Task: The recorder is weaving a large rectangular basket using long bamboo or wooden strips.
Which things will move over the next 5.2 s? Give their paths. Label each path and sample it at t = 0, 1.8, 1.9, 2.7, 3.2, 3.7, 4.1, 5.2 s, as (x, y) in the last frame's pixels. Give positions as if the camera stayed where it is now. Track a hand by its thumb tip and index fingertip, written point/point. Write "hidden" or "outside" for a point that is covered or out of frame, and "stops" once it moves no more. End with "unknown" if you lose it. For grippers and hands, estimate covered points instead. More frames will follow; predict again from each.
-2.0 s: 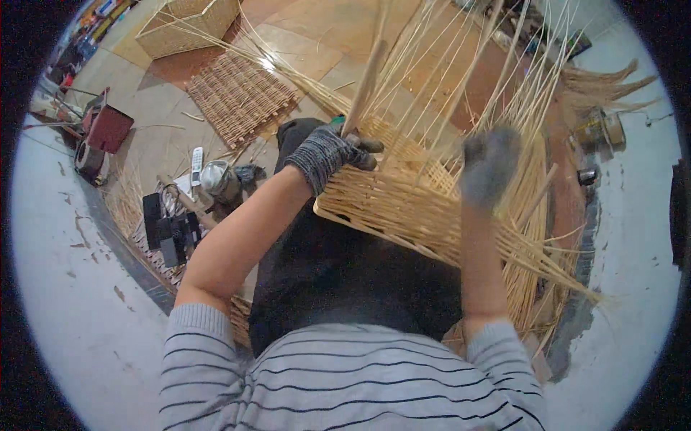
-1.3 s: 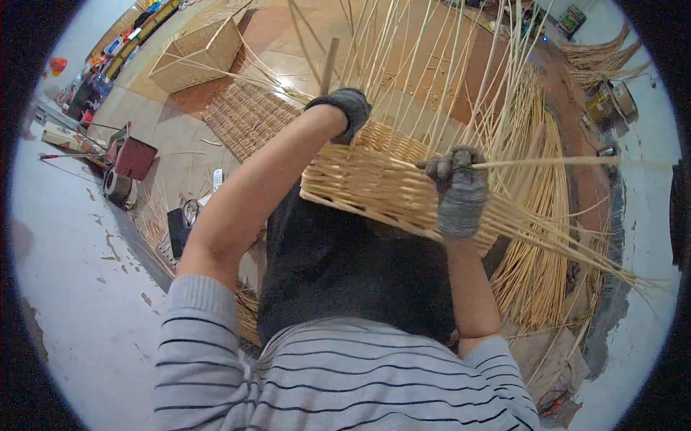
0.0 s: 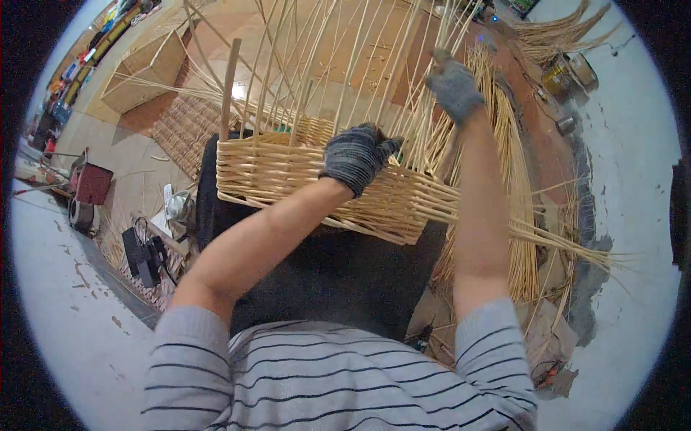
unfinished rectangular wicker basket: (322, 178) (299, 169) (323, 168) (304, 166) (318, 168) (318, 173) (329, 177) (321, 172)
left hand: (404, 149)/(379, 140) (229, 146)/(232, 139) (225, 133)/(237, 139) (236, 128)/(234, 121) (263, 127)/(256, 116) (293, 131)/(280, 139) (362, 156)/(345, 145) (417, 205)/(426, 158)
right hand: (428, 73)/(433, 56) (153, 105)/(156, 94) (138, 45)/(138, 50) (411, 146)/(400, 145) (355, 132)/(346, 133) (380, 87)/(390, 69) (416, 117)/(421, 107) (469, 135)/(479, 121)

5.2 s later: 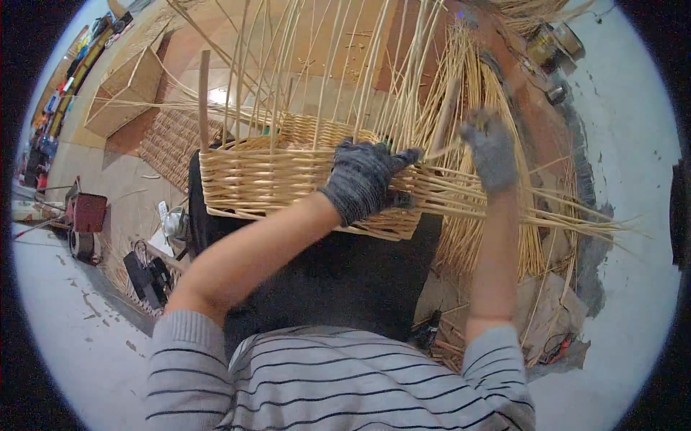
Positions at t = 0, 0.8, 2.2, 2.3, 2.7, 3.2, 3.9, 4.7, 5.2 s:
unfinished rectangular wicker basket: (311, 175) (333, 174) (324, 163) (324, 163) (324, 163) (324, 163) (316, 164) (316, 170) (401, 94)
tape measure: hidden (448, 266) (499, 105) (525, 112) (495, 116) (493, 116) hidden hidden hidden
left hand: (410, 203)/(415, 152) (415, 198)/(428, 153) (195, 63)/(194, 56) (223, 41)/(225, 55) (198, 55)/(197, 62) (198, 58)/(197, 58) (368, 127)/(358, 119) (212, 125)/(222, 127) (253, 80)/(258, 104)
right hand: (460, 122)/(469, 106) (455, 278)/(457, 276) (495, 85)/(495, 98) (521, 104)/(520, 113) (499, 107)/(498, 111) (497, 112)/(502, 119) (426, 120)/(429, 118) (439, 127)/(451, 135) (543, 65)/(556, 78)

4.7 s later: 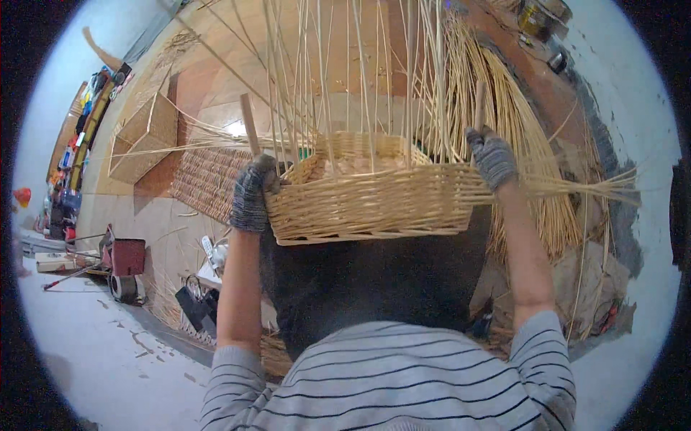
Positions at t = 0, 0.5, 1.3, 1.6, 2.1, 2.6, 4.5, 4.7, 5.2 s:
unfinished rectangular wicker basket: (365, 189) (432, 110) (368, 145) (330, 159) (337, 76) (423, 13) (381, 185) (382, 188) (409, 174)
left hand: (269, 164)/(277, 165) (311, 121)/(319, 141) (201, 123)/(215, 116) (512, 133)/(497, 123) unknown
right hand: (468, 133)/(479, 137) (543, 59)/(555, 66) (521, 102)/(510, 113) (572, 197)/(555, 166) (491, 87)/(476, 90) (614, 93)/(601, 86) (438, 195)/(454, 149) (399, 209)/(396, 155) (534, 244)/(534, 244)

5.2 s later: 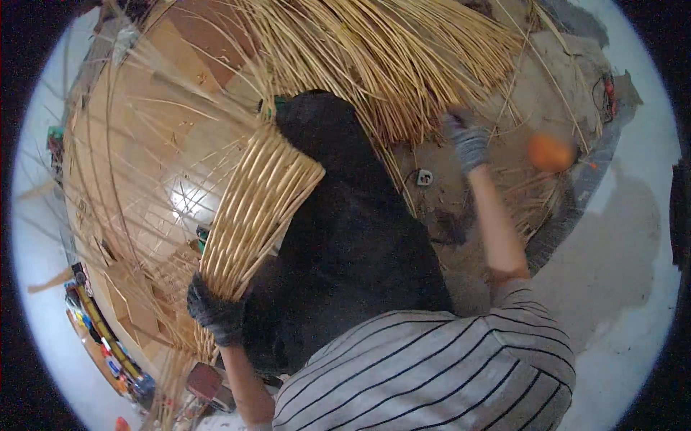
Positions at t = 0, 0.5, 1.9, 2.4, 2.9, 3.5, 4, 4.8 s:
unfinished rectangular wicker basket: (248, 210) (243, 241) (243, 241) (243, 241) (243, 241) (243, 241) (243, 241) (234, 260)
tape measure: (425, 178) (423, 198) (112, 190) (175, 50) (222, 21) (225, 15) (94, 30) hidden
left hand: (248, 287)/(197, 273) (282, 291)/(253, 278) (133, 312)/(131, 308) (136, 324)/(140, 326) (137, 328)/(142, 326) (142, 328)/(137, 326) (138, 320)/(132, 320) (171, 307)/(171, 293)
right hand: (445, 135)/(447, 131) (420, 179)/(420, 170) (131, 221)/(89, 212) (170, 71)/(190, 55) (196, 34)/(228, 11) (199, 30)/(231, 7) outside (303, 136)/(285, 107)

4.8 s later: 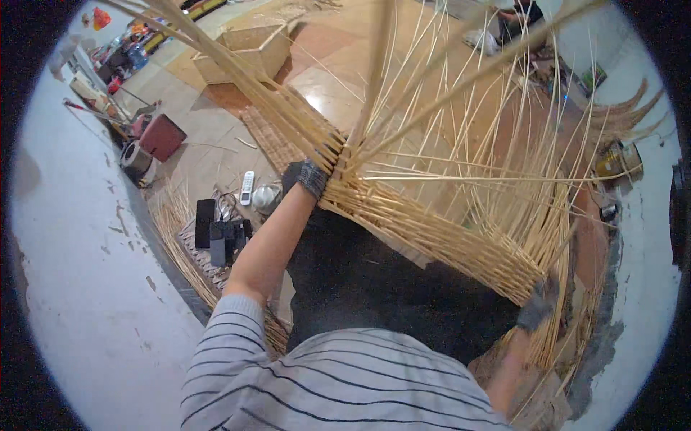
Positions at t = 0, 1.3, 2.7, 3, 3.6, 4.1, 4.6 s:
unfinished rectangular wicker basket: (426, 224) (421, 214) (425, 230) (428, 228) (427, 228) (426, 233) (439, 231)
left hand: (347, 133)/(357, 134) (360, 135)/(367, 135) (368, 176)/(360, 172) (380, 180)/(367, 175) (427, 197)/(416, 179) (444, 204)/(415, 195) (468, 172)/(466, 142)
right hand: (541, 282)/(548, 268) (467, 149)/(452, 146) (410, 190)/(414, 192) (428, 113)/(437, 98) (489, 225)/(493, 222) (511, 217)/(532, 202) (525, 227)/(521, 224)

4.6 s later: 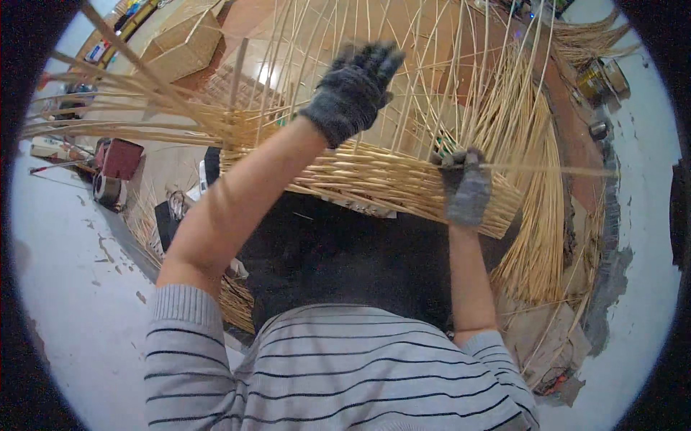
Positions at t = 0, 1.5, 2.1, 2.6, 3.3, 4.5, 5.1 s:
unfinished rectangular wicker basket: (373, 175) (395, 183) (397, 181) (395, 176) (293, 162) (319, 152) (358, 162)
left hand: (377, 100)/(365, 67) (438, 153)/(428, 93) (470, 183)/(450, 170) (493, 196)/(486, 165) (242, 154)/(212, 143) (214, 120)/(234, 104) (267, 137)/(243, 124)
right hand: (470, 152)/(466, 149) (524, 157)/(529, 143) (542, 170)/(538, 169) (514, 218)/(520, 211) (325, 162)/(332, 137) (330, 114)/(325, 116) (290, 158)/(278, 152)

